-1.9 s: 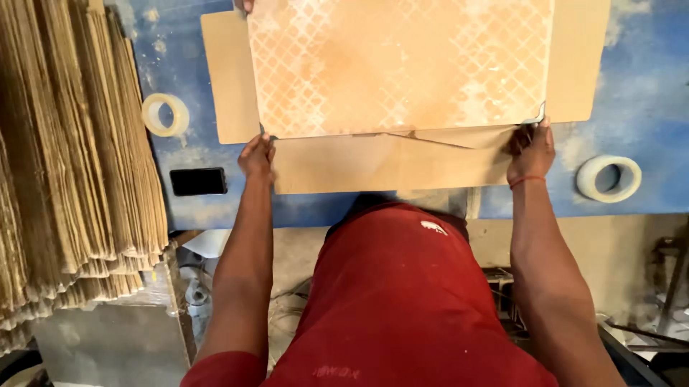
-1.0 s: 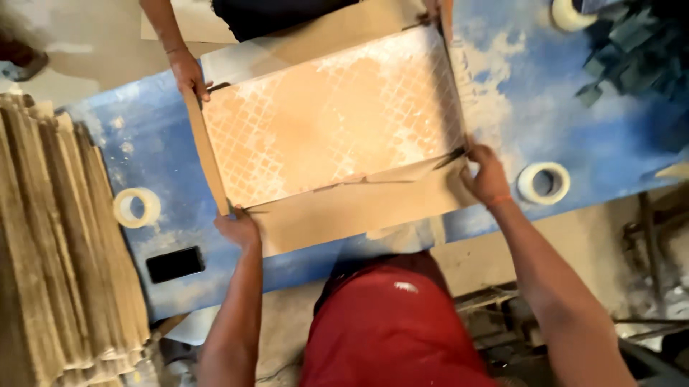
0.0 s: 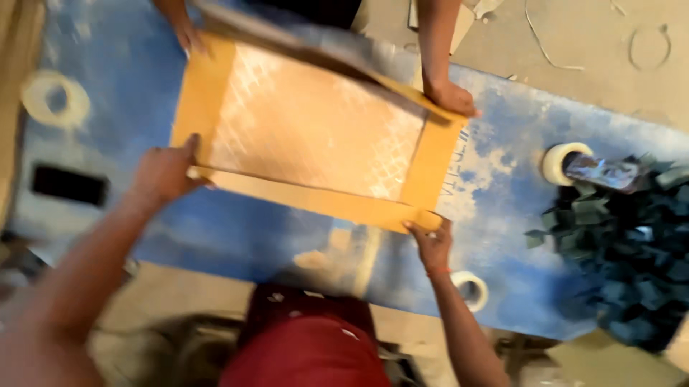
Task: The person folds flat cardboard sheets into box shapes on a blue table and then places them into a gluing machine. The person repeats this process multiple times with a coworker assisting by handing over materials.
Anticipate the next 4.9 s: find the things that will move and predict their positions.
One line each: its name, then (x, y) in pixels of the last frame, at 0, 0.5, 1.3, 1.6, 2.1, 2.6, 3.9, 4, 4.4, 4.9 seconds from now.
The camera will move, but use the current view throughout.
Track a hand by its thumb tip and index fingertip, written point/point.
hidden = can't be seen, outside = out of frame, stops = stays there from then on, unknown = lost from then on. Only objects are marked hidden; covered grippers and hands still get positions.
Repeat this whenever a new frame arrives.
yellow-brown cardboard box blank: (318, 127) (324, 168) outside outside outside outside outside outside outside outside
orange patterned tile stack: (318, 125) (327, 168) outside outside outside outside outside outside outside outside
left hand: (212, 190)/(190, 140) (189, 75)/(207, 84) unknown
right hand: (408, 226)/(422, 217) (413, 241)/(442, 215) outside outside outside outside unknown

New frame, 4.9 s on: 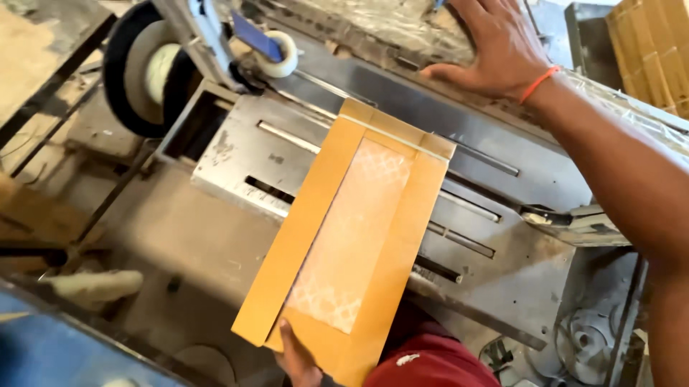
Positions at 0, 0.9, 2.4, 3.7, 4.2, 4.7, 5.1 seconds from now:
yellow-brown cardboard box blank: (348, 239) (408, 236) hidden hidden hidden hidden hidden
orange patterned tile stack: (350, 234) (412, 235) hidden hidden hidden hidden hidden
dark green corner protector: hidden hidden (106, 345) outside outside outside outside
left hand: (286, 319)/(284, 308) (349, 309)/(355, 305) outside outside outside outside outside
right hand: (424, 78)/outside (398, 227)/(379, 183) (115, 351)/(101, 341) outside outside outside outside

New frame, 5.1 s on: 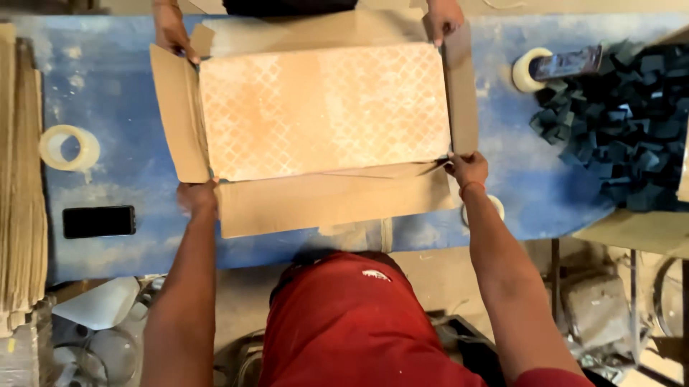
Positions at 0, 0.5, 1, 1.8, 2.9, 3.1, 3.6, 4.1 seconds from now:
yellow-brown cardboard box blank: (325, 116) (321, 101) (308, 72) (349, 114) (482, 299) (498, 358) outside outside
orange patterned tile stack: (325, 112) (325, 112) (325, 112) (340, 128) (442, 254) (456, 307) (444, 374) outside
left hand: (217, 179)/(197, 177) (251, 154)/(206, 150) (256, 149)/(194, 138) (212, 95)/(222, 101) (450, 145)/(442, 144) (489, 198)/(472, 192) (496, 319)/(533, 322) (483, 380)/outside
right hand: (449, 153)/(455, 155) (432, 167)/(434, 147) (441, 168)/(428, 145) (454, 148)/(469, 125) (479, 386)/outside outside outside outside

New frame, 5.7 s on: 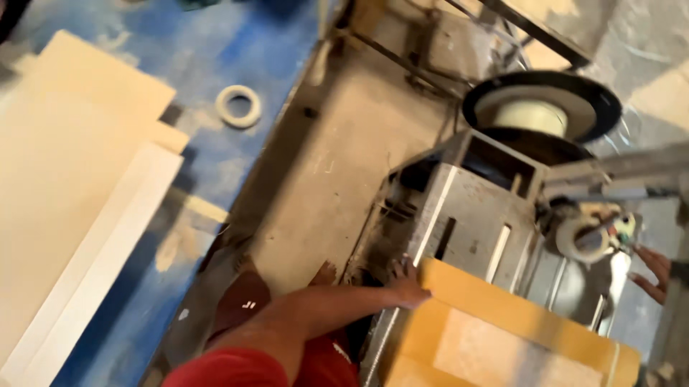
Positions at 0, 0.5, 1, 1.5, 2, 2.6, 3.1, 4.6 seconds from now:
yellow-brown cardboard box blank: (511, 355) (424, 307) hidden hidden hidden hidden hidden hidden
dark green corner protector: hidden hidden hidden (199, 19) (164, 167) (176, 332) (192, 333) (182, 348)
dark green corner protector: hidden hidden hidden hidden (153, 148) (182, 304) (234, 184) (244, 162)
left hand: (428, 288)/(409, 257) (285, 229)/(282, 217) (223, 191)/(225, 191) (213, 178)/(214, 184) (150, 168)/(160, 160) (163, 345)/(178, 335) (182, 347)/(189, 339) (173, 362)/(178, 353)
right hand: (577, 343)/(610, 346) (327, 233)/(344, 217) (223, 44)/(209, 18) (206, 15)/(204, 9) (168, 147)/(143, 140) (203, 300)/(188, 295) (237, 189)/(241, 178) (246, 163)/(253, 155)

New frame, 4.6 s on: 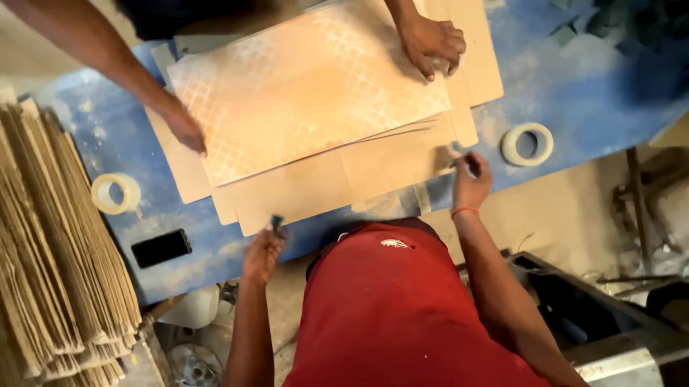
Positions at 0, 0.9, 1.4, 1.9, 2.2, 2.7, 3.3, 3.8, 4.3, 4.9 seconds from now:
yellow-brown cardboard box blank: (323, 102) (323, 102) (323, 102) (323, 102) (323, 102) (312, 102) (325, 91) (321, 80) (333, 67) (355, 109)
orange patterned tile stack: (310, 91) (336, 92) (331, 89) (322, 95) (314, 100) (326, 84) (326, 84) (326, 84) (326, 84) (357, 114)
dark green corner protector: (277, 224) (236, 187) (239, 190) (232, 192) (227, 196) (230, 185) (243, 177) hidden hidden hidden
dark green corner protector: (458, 151) (466, 117) (466, 103) (455, 110) (450, 107) (458, 114) (467, 113) hidden hidden hidden
left hand: (265, 228)/(271, 224) (231, 188)/(233, 185) (235, 189)/(234, 185) (228, 192)/(228, 187) (229, 194)/(228, 194) (227, 184)/(203, 212) (243, 175)/(239, 174) (275, 143)/(232, 166) (300, 180)/(266, 152) (230, 100)/(241, 108)
right hand: (459, 154)/(469, 150) (474, 114)/(461, 114) (479, 101)/(454, 116) (464, 110)/(460, 104) (460, 106)/(442, 114) (458, 112)/(492, 116) (468, 123)/(475, 110) (473, 118)/(461, 109) (465, 102)/(473, 75) (463, 127)/(478, 95)

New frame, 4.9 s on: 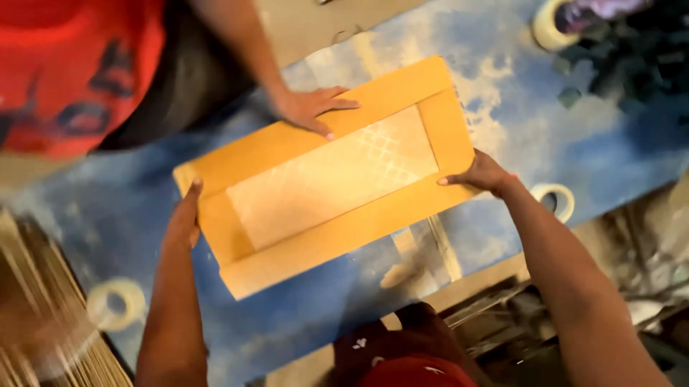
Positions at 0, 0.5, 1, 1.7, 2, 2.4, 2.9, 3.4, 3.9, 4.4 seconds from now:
yellow-brown cardboard box blank: (332, 178) (450, 257) (593, 373) outside outside outside outside outside outside outside
orange patterned tile stack: (332, 177) (386, 231) (515, 318) outside outside outside outside outside outside outside
right hand: (441, 184)/(449, 150) (480, 269)/(496, 244) outside outside outside outside outside outside outside outside

